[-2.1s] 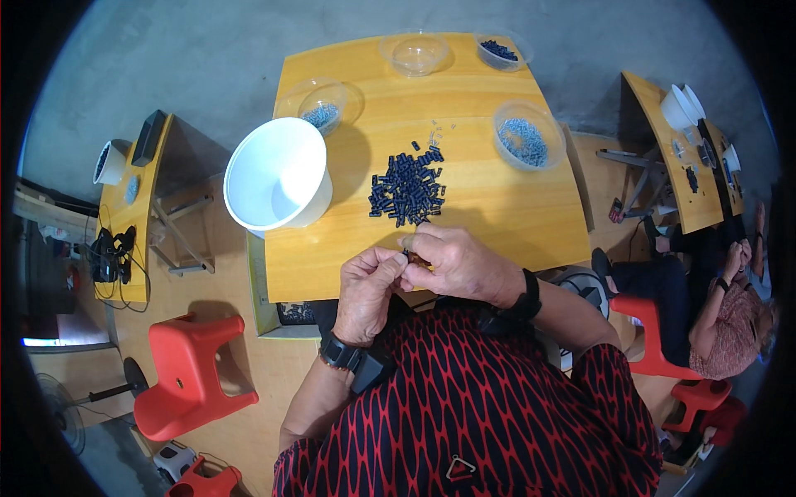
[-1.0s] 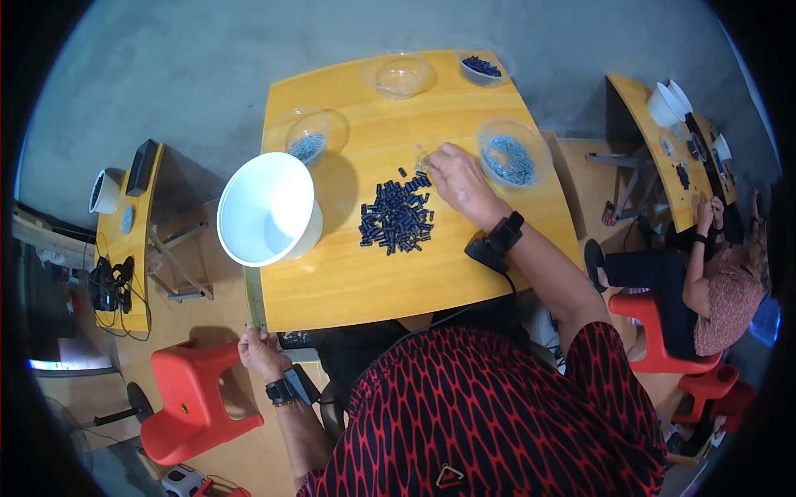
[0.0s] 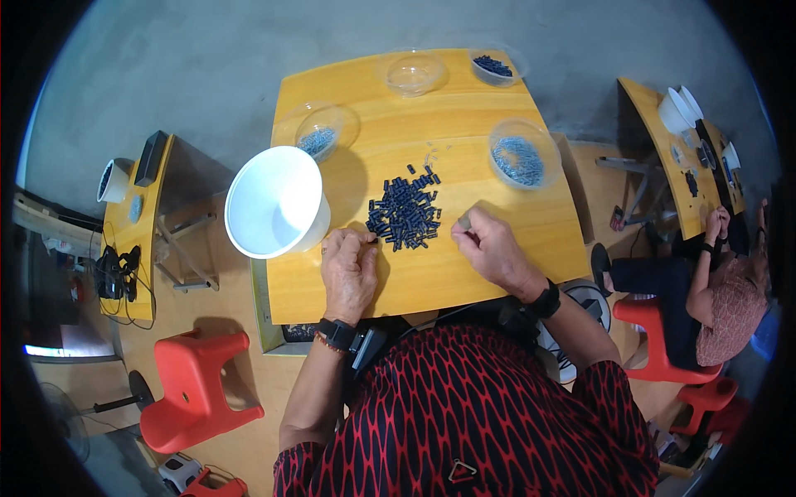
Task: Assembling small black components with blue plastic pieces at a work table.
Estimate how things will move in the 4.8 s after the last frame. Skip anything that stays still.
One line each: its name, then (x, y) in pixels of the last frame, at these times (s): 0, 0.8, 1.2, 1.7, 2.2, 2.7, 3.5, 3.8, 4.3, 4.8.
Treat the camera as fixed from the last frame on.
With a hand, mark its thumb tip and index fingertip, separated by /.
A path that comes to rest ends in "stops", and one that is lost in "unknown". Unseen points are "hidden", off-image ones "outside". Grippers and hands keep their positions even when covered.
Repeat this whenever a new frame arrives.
small black plastic component: (373, 240) (363, 270) (375, 276) (385, 275) (391, 280) (391, 277) (393, 275) (399, 280) (408, 288) (392, 274)
left hand: (369, 251)/(369, 243) (354, 266)/(356, 259) (374, 278)/(367, 268) (388, 281)/(370, 267) (391, 283)/(373, 271) (392, 281)/(374, 270) (394, 278)/(373, 267) (394, 279)/(373, 267) (408, 291)/(405, 282) (392, 278)/(391, 275)
right hand: (460, 232)/(466, 232) (418, 262)/(414, 260) (396, 268)/(394, 267) (393, 267)/(393, 268) (399, 277)/(395, 277) (398, 270)/(391, 269) (401, 276)/(398, 274) (402, 280)/(397, 278) (421, 294)/(422, 287) (439, 247)/(441, 244)

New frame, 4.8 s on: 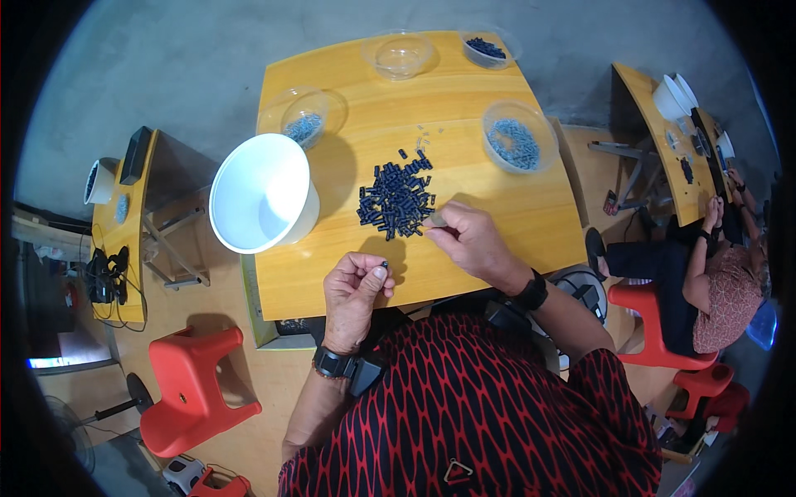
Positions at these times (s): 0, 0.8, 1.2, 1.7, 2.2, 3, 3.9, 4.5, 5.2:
small black plastic component: (384, 265) (379, 259) (382, 260) (389, 265) (391, 264) (395, 267) (393, 270) (386, 267) (248, 311)
small black plastic insert: hidden hidden (428, 231) (400, 250) (392, 254) (444, 194) hidden hidden hidden
left hand: (384, 269)/(383, 266) (380, 262)/(377, 259) (380, 263)/(380, 259) (381, 266)/(387, 266) (382, 265)/(390, 264) (388, 269)/(392, 267) (383, 271)/(391, 276) (375, 272)/(378, 276) (254, 311)/(247, 311)
right hand: (432, 235)/(434, 232) (433, 231)/(443, 227) (434, 232)/(433, 228) (409, 251)/(400, 244) (402, 250)/(393, 248) (403, 268)/(394, 257) (399, 284)/(408, 272) (406, 277)/(407, 265) (442, 153)/(443, 147)

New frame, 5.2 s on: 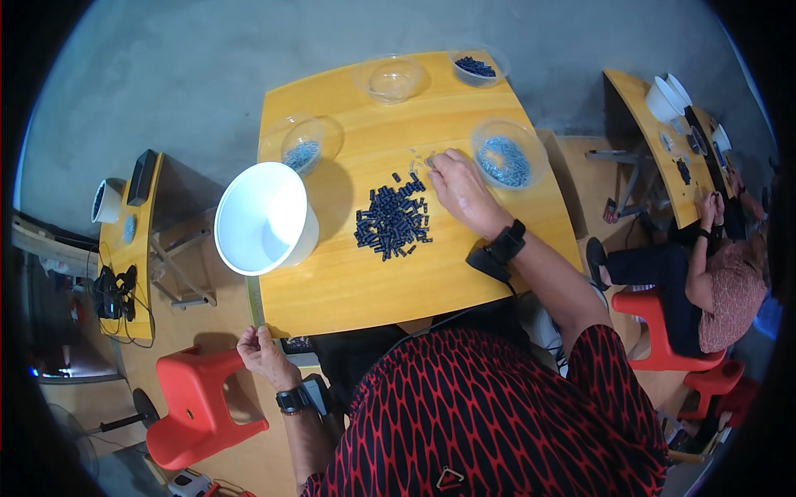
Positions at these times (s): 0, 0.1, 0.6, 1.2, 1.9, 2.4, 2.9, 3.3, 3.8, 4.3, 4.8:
small black plastic component: hidden hidden hidden (377, 250) (384, 287) (388, 292) (380, 305) (377, 299) (385, 309) (373, 291) (377, 293)
left hand: (260, 328)/(253, 328) (258, 327)/(250, 326) (357, 262)/(356, 257) (369, 257)/(368, 253) (381, 292)/(379, 290) (387, 295)/(388, 294) (379, 307)/(378, 307) (372, 303)/(372, 303) (385, 307)/(383, 307) (368, 295)/(369, 287) (371, 296)/(374, 292)
right hand: (435, 174)/(437, 168) (430, 168)/(431, 166) (431, 168)/(438, 167) (438, 238)/(439, 241) (394, 282)/(390, 281) (400, 289)/(393, 292) (389, 307)/(378, 294) (390, 300)/(379, 292) (397, 313)/(396, 312) (441, 232)/(445, 228) (423, 265)/(425, 262)

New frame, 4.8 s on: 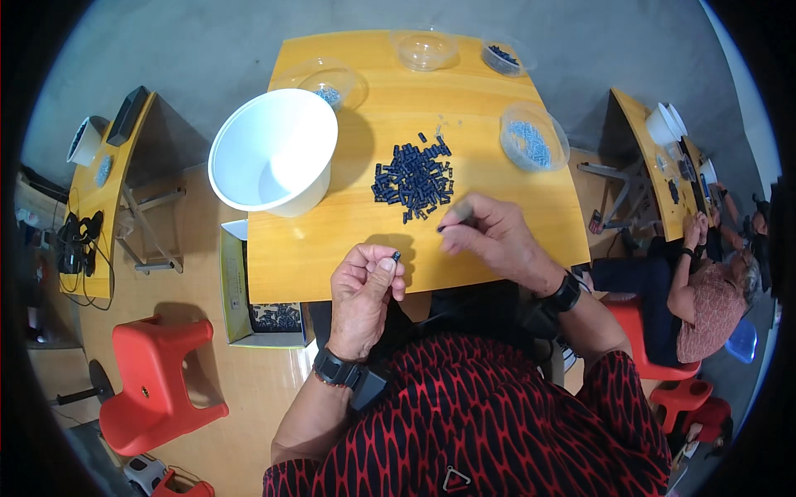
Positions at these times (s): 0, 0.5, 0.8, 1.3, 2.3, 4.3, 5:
small black plastic insert: (440, 229) (400, 250) (401, 252) hidden hidden hidden hidden
left hand: (388, 258)/(390, 255) (387, 260)/(391, 259) (390, 262)/(393, 259) (394, 267)/(392, 269) (399, 272)/(403, 273) (341, 291)/(346, 291) (350, 282)/(349, 292)
right hand: (451, 229)/(451, 227) (414, 251)/(415, 250) (418, 251)/(420, 252) (409, 264)/(406, 265) (411, 287)/(414, 268) (486, 239)/(499, 246) (527, 246)/(544, 254)

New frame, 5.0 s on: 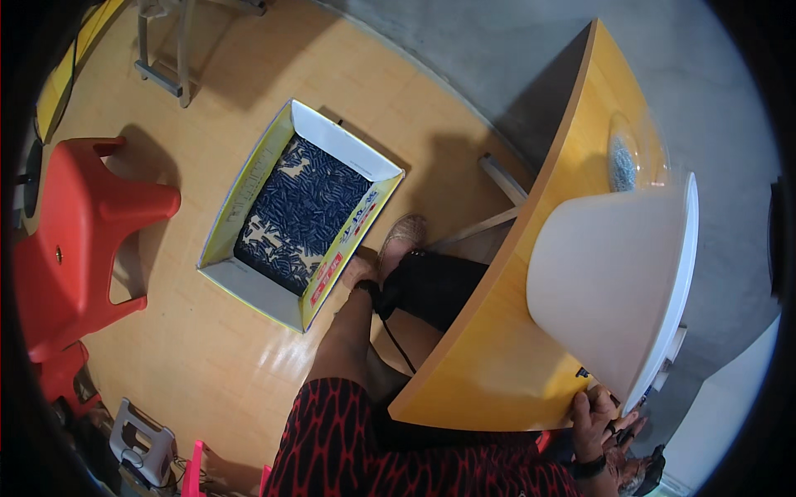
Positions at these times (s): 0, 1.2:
left hand: (368, 256)/(357, 261) (322, 279)/(321, 255)
right hand: (579, 396)/(582, 407) (564, 388)/(573, 400)

